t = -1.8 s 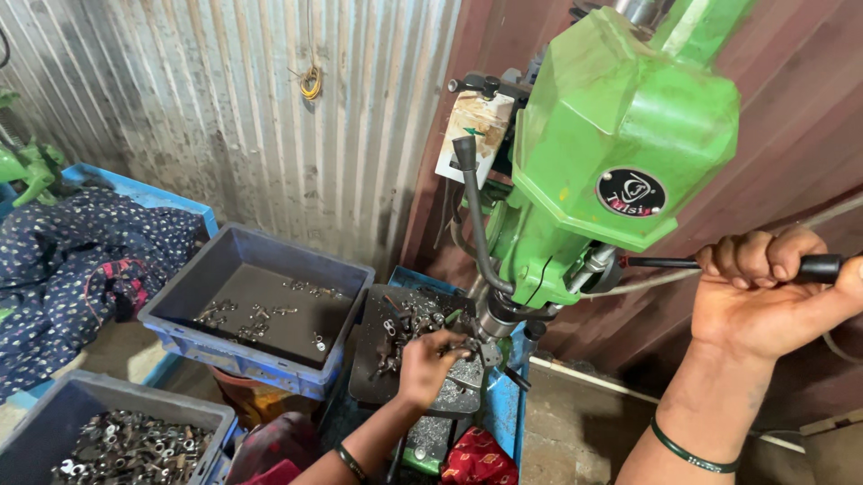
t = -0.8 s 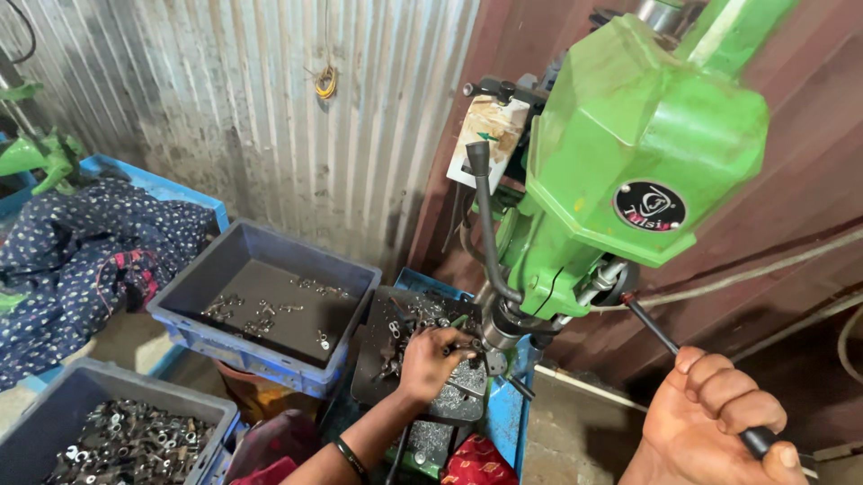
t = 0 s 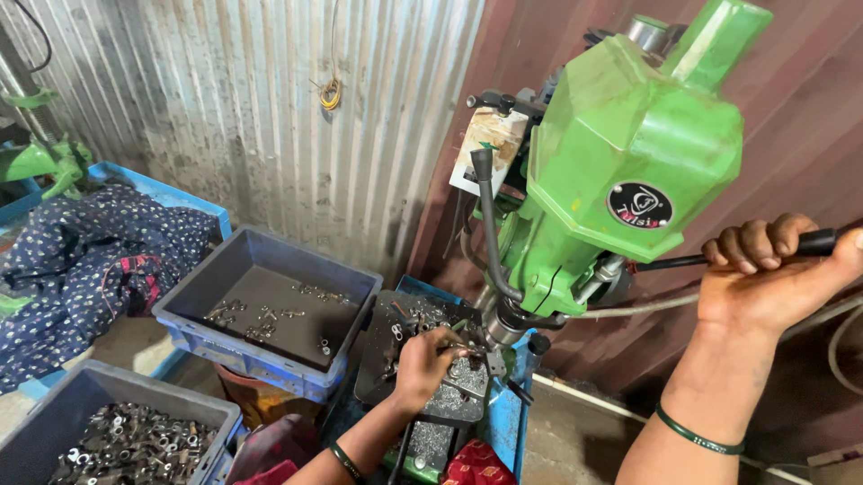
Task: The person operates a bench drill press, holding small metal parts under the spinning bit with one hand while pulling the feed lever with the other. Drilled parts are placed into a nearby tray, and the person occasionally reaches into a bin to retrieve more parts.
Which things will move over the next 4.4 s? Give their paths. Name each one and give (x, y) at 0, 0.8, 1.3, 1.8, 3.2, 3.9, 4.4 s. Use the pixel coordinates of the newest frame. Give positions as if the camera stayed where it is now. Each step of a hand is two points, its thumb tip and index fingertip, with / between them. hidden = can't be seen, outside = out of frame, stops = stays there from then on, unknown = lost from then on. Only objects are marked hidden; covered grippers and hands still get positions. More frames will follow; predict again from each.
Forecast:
black drill press feed lever: (735, 255) (693, 371) (731, 311) (734, 280) (689, 371) (696, 366) (739, 280)
small metal part with ring ends: hidden hidden hidden (426, 342) (466, 349) (469, 350) (462, 353)
left hand: (464, 349)/(460, 340) (468, 351)/(464, 339) (469, 358)/(462, 345) (436, 361)/(430, 348) (465, 351)/(468, 342) (467, 348)/(461, 345) (463, 359)/(461, 348)
right hand: outside/(777, 275) (785, 438)/(718, 416) outside/(781, 348) outside/(777, 308) (787, 435)/(715, 418) (791, 428)/(720, 413) outside/(773, 307)

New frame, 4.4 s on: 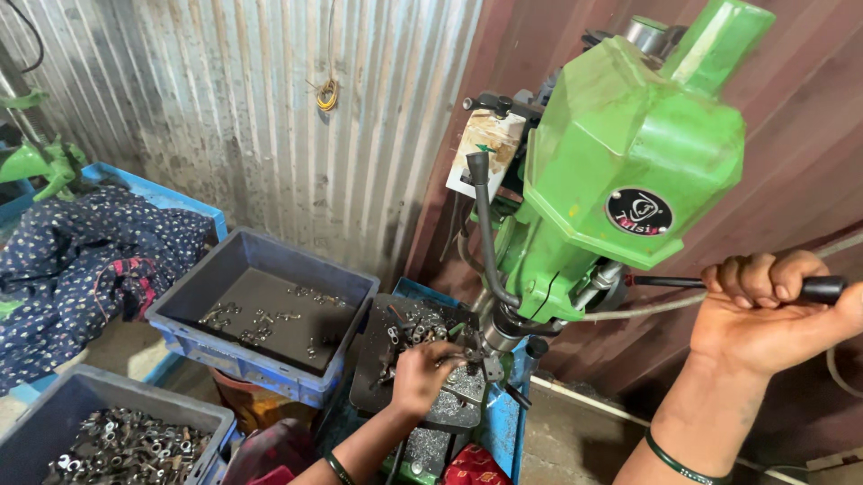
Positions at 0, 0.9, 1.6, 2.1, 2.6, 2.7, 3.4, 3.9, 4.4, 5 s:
black drill press feed lever: (739, 284) (692, 379) (732, 290) (738, 292) (736, 292) (735, 293) (731, 293) (687, 379) (690, 374) (733, 276)
small metal part with ring ends: (460, 357) (465, 353) (396, 313) hidden hidden hidden hidden hidden hidden hidden
small metal part with ring ends: hidden hidden hidden (435, 336) (439, 341) (443, 345) (464, 358) (465, 356) (464, 354) (454, 348)
left hand: (460, 363)/(458, 351) (466, 359)/(461, 349) (411, 330)/(412, 311) (444, 351)/(459, 339) (444, 342)/(440, 332) (447, 347)/(439, 340) (466, 359)/(454, 354) (469, 355)/(463, 350) (462, 357)/(458, 349) (456, 350)/(453, 346)
right hand: outside/(773, 312) (778, 446)/(707, 426) (846, 300)/(781, 310) (862, 313)/(776, 318) outside/(778, 323) outside/(769, 324) outside/(764, 325) (779, 450)/(707, 428) (781, 443)/(710, 421) outside/(770, 305)

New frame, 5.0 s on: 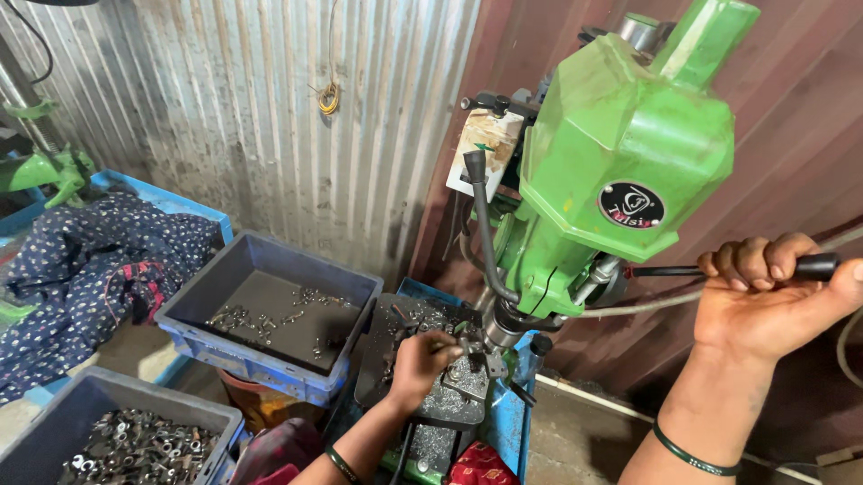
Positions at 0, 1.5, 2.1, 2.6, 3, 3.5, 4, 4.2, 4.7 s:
black drill press feed lever: (735, 269) (696, 377) (735, 249) (703, 363) (731, 256) (735, 264) stops
small metal part with ring ends: (458, 346) (469, 355) (469, 353) (474, 351) (391, 306) hidden hidden hidden hidden
small metal part with ring ends: hidden hidden hidden hidden hidden (444, 323) (458, 353) (468, 352) (468, 354)
left hand: (460, 349)/(457, 344) (470, 360)/(469, 347) (471, 357)/(471, 347) (474, 359)/(469, 352) (399, 310)/(395, 294) (455, 327)/(460, 314) (469, 362)/(468, 344) (474, 362)/(466, 340) (471, 357)/(464, 346)
right hand: outside/(773, 298) (766, 438)/(724, 436) (836, 240)/(793, 257) (794, 426)/(727, 415) (853, 247)/(780, 268) (855, 261)/(779, 276) outside/(778, 284) stops

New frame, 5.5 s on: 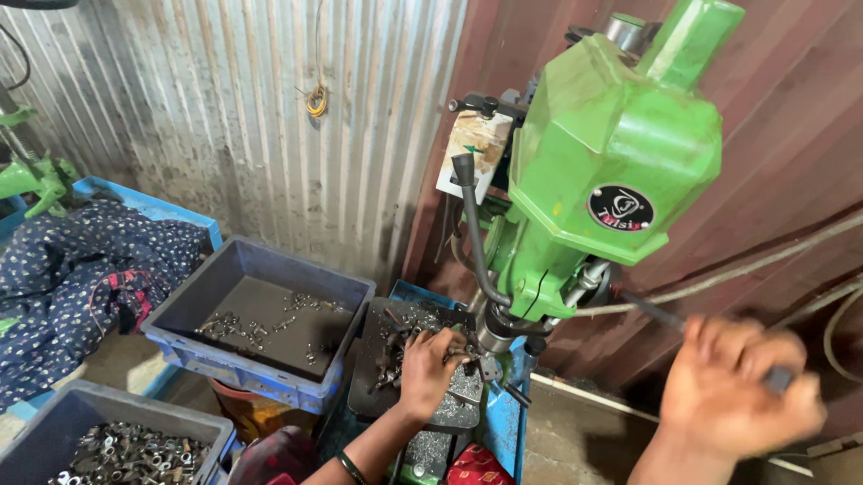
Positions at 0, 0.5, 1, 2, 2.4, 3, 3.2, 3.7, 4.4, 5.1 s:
black drill press feed lever: (705, 338) (682, 373) (722, 285) (683, 371) (710, 340) (721, 270) (717, 270) (722, 275) (722, 283) (689, 373)
small metal part with ring ends: hidden hidden hidden hidden hidden hidden (385, 319) (453, 351) (460, 356) (462, 355)
left hand: (467, 359)/(459, 344) (463, 356)/(456, 347) (455, 348)/(448, 354) (459, 358)/(458, 350) (465, 362)/(462, 357) (399, 338)/(406, 324) (395, 334)/(402, 328) (464, 358)/(460, 343) (463, 364)/(461, 353) (462, 356)/(463, 350)
right hand: (810, 387)/(738, 386) (760, 440)/(702, 424) (843, 311)/(757, 313) (766, 434)/(704, 421) (810, 393)/(741, 375) (818, 272)/(769, 293) (798, 270)/(769, 293) (835, 286)/(762, 303) (843, 313)/(761, 322) (748, 422)/(720, 414)

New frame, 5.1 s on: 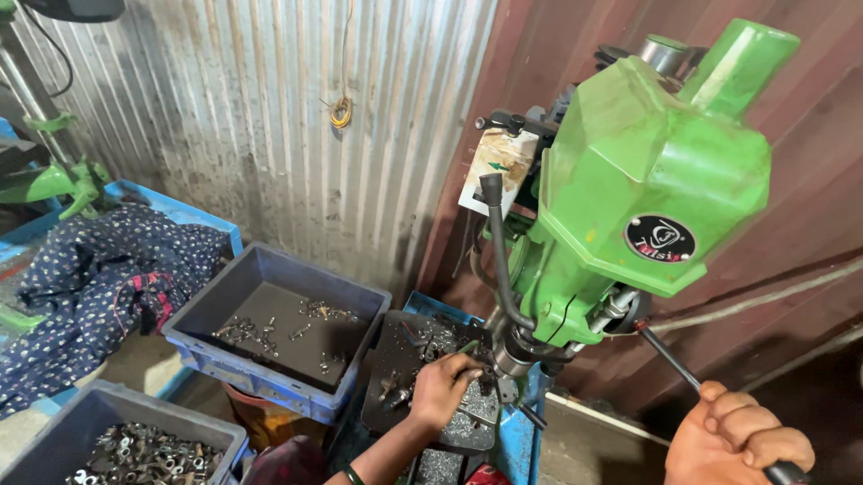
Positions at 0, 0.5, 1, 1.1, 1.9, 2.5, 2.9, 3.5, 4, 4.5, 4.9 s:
black drill press feed lever: (716, 404) (756, 283) (758, 282) (758, 283) (710, 408) (758, 341) (752, 315) (753, 314) (753, 318) (757, 318) (713, 399)
small metal part with ring ends: hidden hidden hidden hidden hidden hidden hidden (426, 361) (463, 371) (466, 376) (470, 376)
left hand: (477, 373)/(478, 366) (469, 361)/(462, 363) (473, 388)/(470, 369) (475, 390)/(472, 370) (464, 373)/(473, 361) (467, 375)/(469, 369) (411, 381)/(405, 364) (437, 361)/(433, 352) (463, 369)/(463, 357) (473, 382)/(468, 368) (469, 378)/(471, 369)
right hand: (782, 462)/(750, 449) outside/(806, 300) outside/(805, 301) outside/(806, 302) (802, 484)/(732, 461) outside/(799, 386) outside/(805, 347) outside/(798, 352) outside/(789, 351) outside/(790, 355) (816, 474)/(743, 453)

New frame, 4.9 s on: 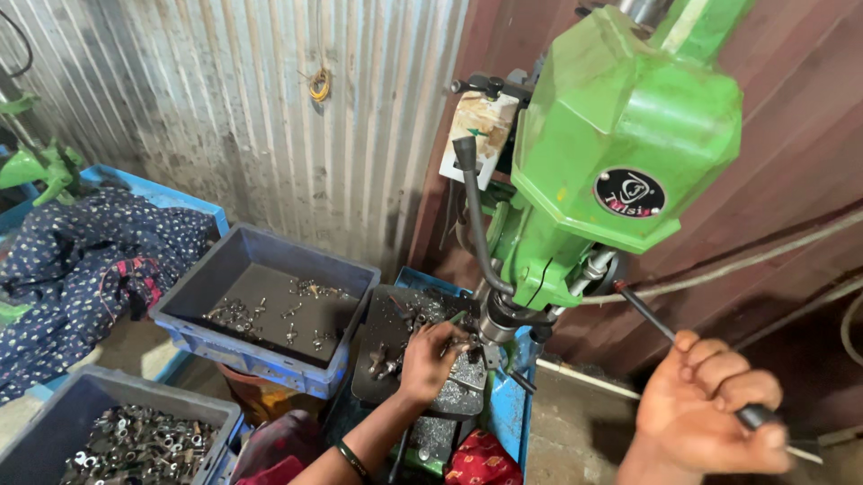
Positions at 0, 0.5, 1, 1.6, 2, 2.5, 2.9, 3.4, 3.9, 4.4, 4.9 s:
black drill press feed lever: (694, 356) (699, 358) (744, 259) (694, 356) (696, 360) (739, 276) (741, 277) (736, 280) (738, 277) (732, 279) (732, 282)
small metal part with ring ends: (461, 346) (465, 342) (460, 343) (468, 336) (467, 338) (389, 302) hidden hidden hidden hidden hidden
small metal part with ring ends: hidden hidden hidden hidden hidden hidden (427, 331) (346, 284) hidden hidden hidden
small metal part with ring ends: hidden hidden hidden hidden hidden hidden hidden hidden hidden (414, 315) (430, 326)
left hand: (460, 348)/(462, 339) (468, 341)/(463, 339) (461, 347)/(459, 337) (468, 337)/(467, 329) (466, 340)/(465, 332) (404, 312)/(401, 304) (445, 355)/(439, 333) (379, 294)/(373, 278) (426, 312)/(427, 311) (416, 317)/(424, 312) (442, 331)/(445, 313)
right hand: (790, 421)/(721, 405) (789, 426)/(719, 408) outside/(784, 284) (793, 419)/(722, 406) (784, 427)/(720, 409) (857, 289)/(790, 305) outside/(792, 310) (856, 306)/(772, 317) outside/(768, 317) outside/(768, 318) outside/(765, 321)

